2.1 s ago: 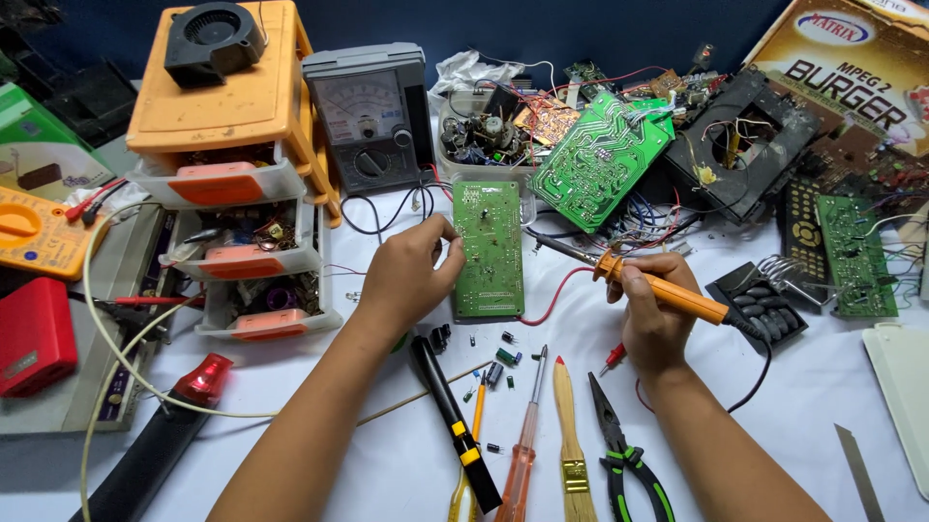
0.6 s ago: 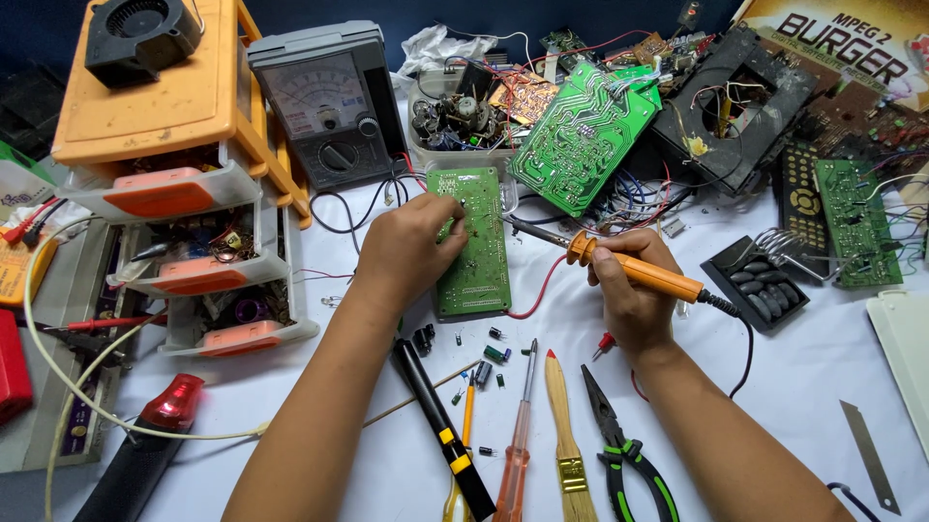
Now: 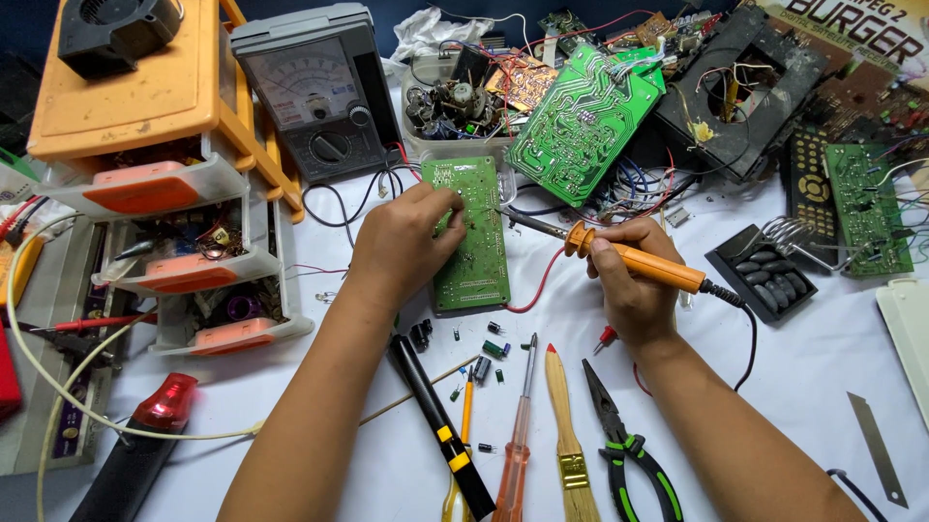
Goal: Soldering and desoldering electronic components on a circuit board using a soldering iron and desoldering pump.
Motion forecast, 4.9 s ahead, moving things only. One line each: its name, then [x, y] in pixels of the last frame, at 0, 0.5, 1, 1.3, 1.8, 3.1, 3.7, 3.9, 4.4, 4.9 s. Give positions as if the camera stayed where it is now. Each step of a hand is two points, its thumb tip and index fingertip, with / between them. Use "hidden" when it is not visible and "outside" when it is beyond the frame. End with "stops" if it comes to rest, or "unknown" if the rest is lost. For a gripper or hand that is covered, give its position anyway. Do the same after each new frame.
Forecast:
orange soldering iron: [605, 249] [603, 249] [603, 249] [603, 251] [602, 253] [597, 246] [586, 245] [584, 243] [578, 252] [575, 252]
thin solder wire: [469, 209] [470, 208] [468, 208] [466, 206] [467, 207] [448, 202] [436, 209] [435, 208] [443, 212] [442, 213]
left hand: [456, 215]/[455, 211] [457, 217]/[456, 213] [455, 214]/[454, 210] [450, 213]/[453, 206] [450, 215]/[453, 209] [432, 208]/[431, 205] [425, 220]/[424, 214] stops
right hand: [604, 239]/[600, 236] [604, 239]/[600, 235] [605, 239]/[601, 236] [603, 242]/[599, 239] [603, 244]/[599, 241] [600, 236]/[595, 235] [588, 234]/[579, 233] [585, 235]/[580, 233] [579, 242]/[576, 236] [577, 244]/[574, 238]

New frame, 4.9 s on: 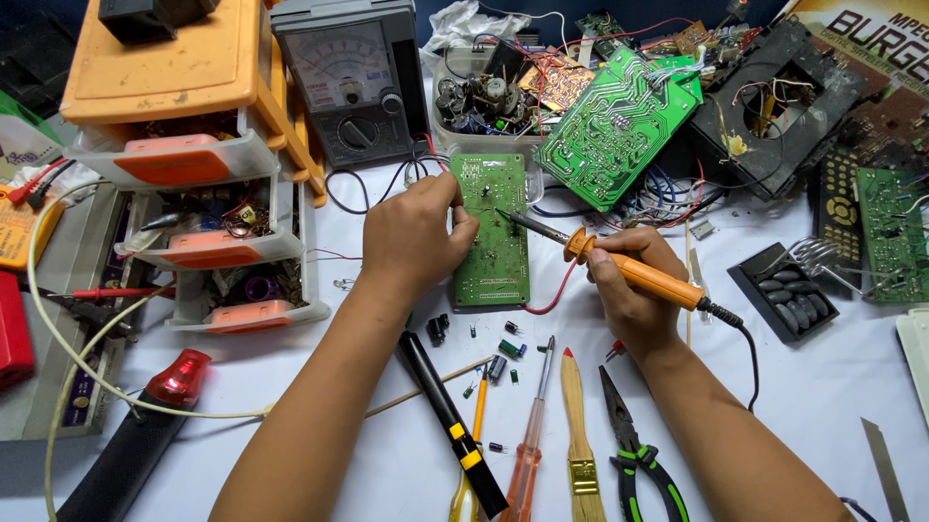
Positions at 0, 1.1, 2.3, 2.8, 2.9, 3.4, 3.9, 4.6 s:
thin solder wire: [469, 207] [470, 208] [470, 208] [471, 208] [471, 208] [460, 199] [434, 187] [426, 195]
left hand: [457, 213]/[454, 209] [457, 210]/[454, 207] [459, 211]/[456, 209] [459, 213]/[458, 209] [460, 214]/[458, 210] [452, 206]/[448, 201] [434, 192]/[430, 187] [431, 206]/[432, 197]

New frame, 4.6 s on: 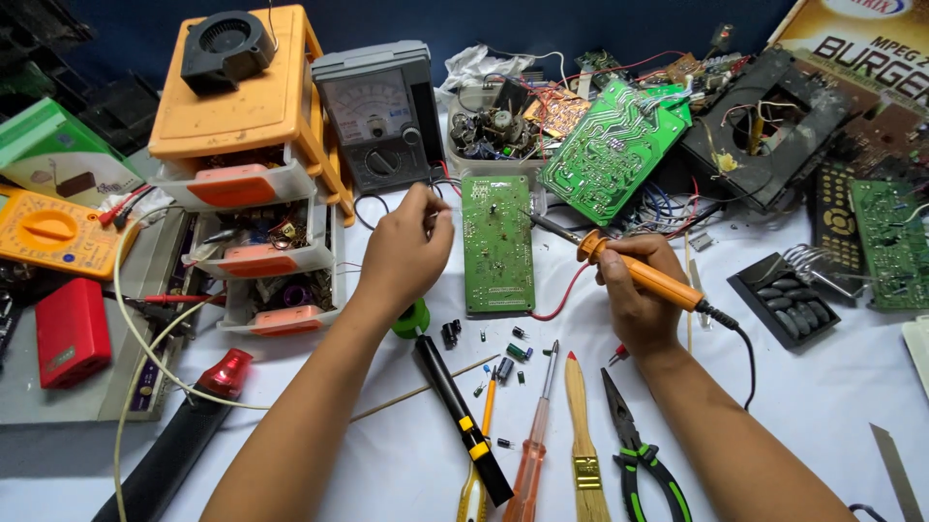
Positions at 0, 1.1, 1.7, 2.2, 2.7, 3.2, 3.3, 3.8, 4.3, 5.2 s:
orange soldering iron: [613, 258] [618, 264] [659, 216] [648, 152] [593, 241] [580, 247] [583, 247] [578, 247] [572, 254] [564, 258]
thin solder wire: [440, 212] hidden [440, 231] [427, 229] [428, 228] [432, 226] [434, 221] [439, 213] [444, 225] [447, 227]
left hand: [444, 221]/[445, 214] [423, 305]/[422, 277] [443, 237]/[445, 232] [429, 236]/[433, 234] [428, 234]/[430, 233] [431, 233]/[432, 231] [433, 226]/[432, 225] [432, 221]/[431, 217] [431, 231]/[430, 227] [433, 232]/[432, 230]
right hand: [614, 250]/[611, 246] [618, 253]/[615, 251] [662, 204]/[661, 207] [645, 130]/[649, 138] [591, 233]/[591, 232] [580, 238]/[577, 236] [583, 236]/[580, 235] [579, 238]/[578, 236] [572, 246]/[573, 241] [560, 251]/[561, 245]

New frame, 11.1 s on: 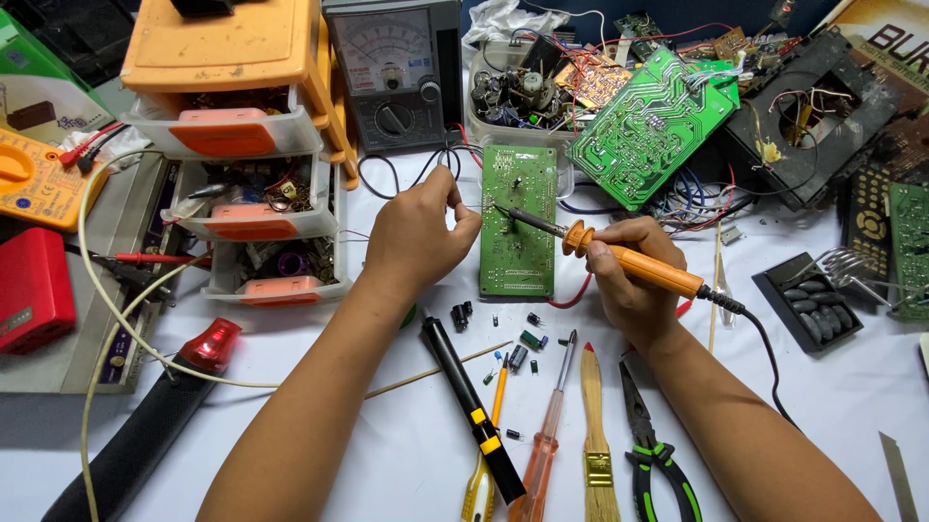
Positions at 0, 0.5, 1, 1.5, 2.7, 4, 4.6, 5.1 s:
orange soldering iron: [601, 249] [604, 248] [606, 250] [604, 250] [610, 249] outside outside outside
thin solder wire: [472, 206] [470, 202] [472, 206] [473, 206] [439, 182] [431, 180] [437, 189] [436, 177]
left hand: [455, 211]/[455, 209] [454, 207]/[453, 206] [457, 211]/[455, 210] [458, 212]/[457, 210] [430, 185]/[434, 181] stops
right hand: [602, 241]/[601, 236] [604, 241]/[603, 235] [608, 243]/[608, 239] [606, 241]/[605, 237] [612, 240]/[613, 238] outside outside outside

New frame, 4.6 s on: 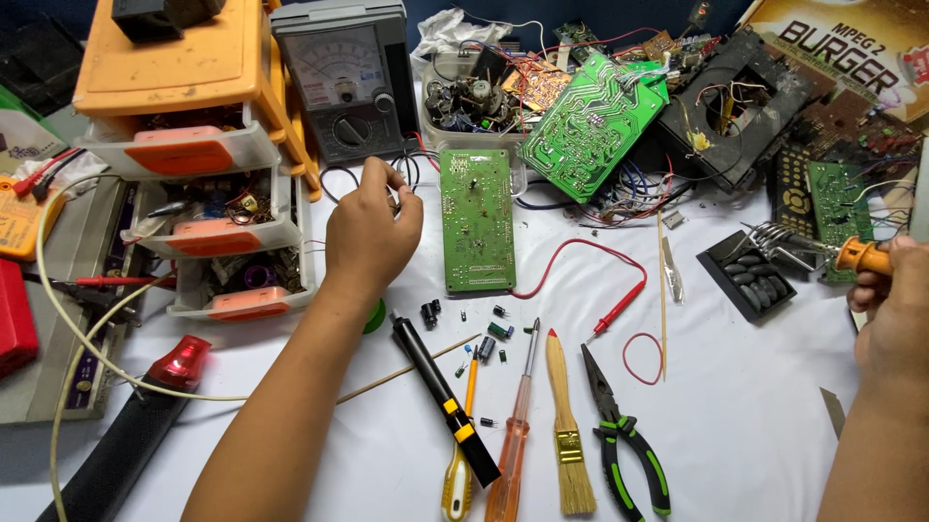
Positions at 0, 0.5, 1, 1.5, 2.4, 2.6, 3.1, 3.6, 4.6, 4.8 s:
wooden paintbrush with red tip: [565, 421] [565, 421] [565, 421] [567, 417] [575, 279] [614, 216] [555, 193] [554, 193] [548, 142] [492, 174]
thin solder wire: [399, 193] [397, 182] [395, 175] [402, 177] [418, 200] hidden hidden hidden hidden hidden
left hand: [403, 193]/[398, 193] [397, 189]/[394, 188] [391, 184]/[389, 173] [395, 192]/[401, 174] [411, 199]/[425, 197] [430, 204]/[427, 207] [438, 210]/[429, 214] [439, 213]/[432, 212] [454, 231]/[432, 222] [452, 238]/[429, 227]
right hand: [899, 243]/[895, 251] [880, 272]/[884, 261] [818, 351]/[871, 330] [553, 420]/[560, 380] [554, 292]/[566, 281] [578, 237]/[579, 218] [521, 207]/[524, 197] [527, 207]/[525, 193] [508, 168]/[512, 139] [469, 206]/[466, 172]

